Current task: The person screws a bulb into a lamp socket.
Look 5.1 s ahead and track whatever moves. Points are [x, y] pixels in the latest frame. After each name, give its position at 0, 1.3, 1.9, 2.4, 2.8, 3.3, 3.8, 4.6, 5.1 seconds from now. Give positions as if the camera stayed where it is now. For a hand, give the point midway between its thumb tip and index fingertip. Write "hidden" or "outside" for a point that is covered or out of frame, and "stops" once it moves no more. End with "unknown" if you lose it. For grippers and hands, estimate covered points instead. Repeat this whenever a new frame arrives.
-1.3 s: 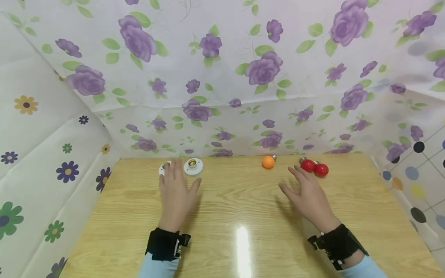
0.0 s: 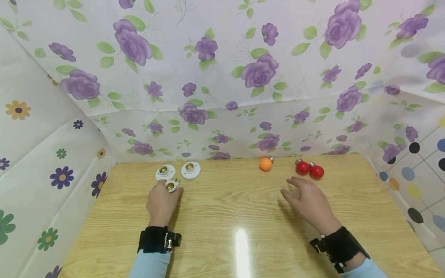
small white lamp socket: [171, 186] [201, 181] [214, 184] [216, 185] [216, 185] [218, 183] [224, 180] [236, 181] [242, 181]
red light bulb: [316, 171] [316, 171] [321, 170] [321, 169] [327, 168] [324, 153] [289, 149] [255, 159] [244, 167]
left hand: [173, 185] [202, 178] [214, 182] [216, 183] [216, 183] [217, 181] [223, 179] [236, 182] [241, 181]
right hand: [280, 185] [309, 166] [313, 166] [313, 167] [317, 166] [318, 151] [281, 148] [250, 158] [240, 166]

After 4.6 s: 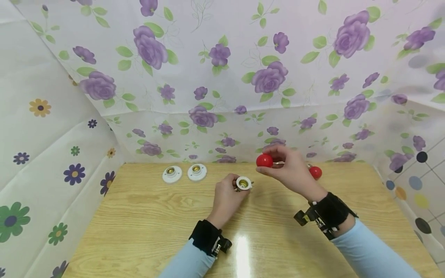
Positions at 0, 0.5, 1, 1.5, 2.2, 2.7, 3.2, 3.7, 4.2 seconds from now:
red light bulb: [264, 161] [253, 169] [251, 174] stops
right hand: [257, 161] [248, 169] [244, 173] [244, 178] [246, 176] [247, 176] [248, 174] [245, 177] [246, 177]

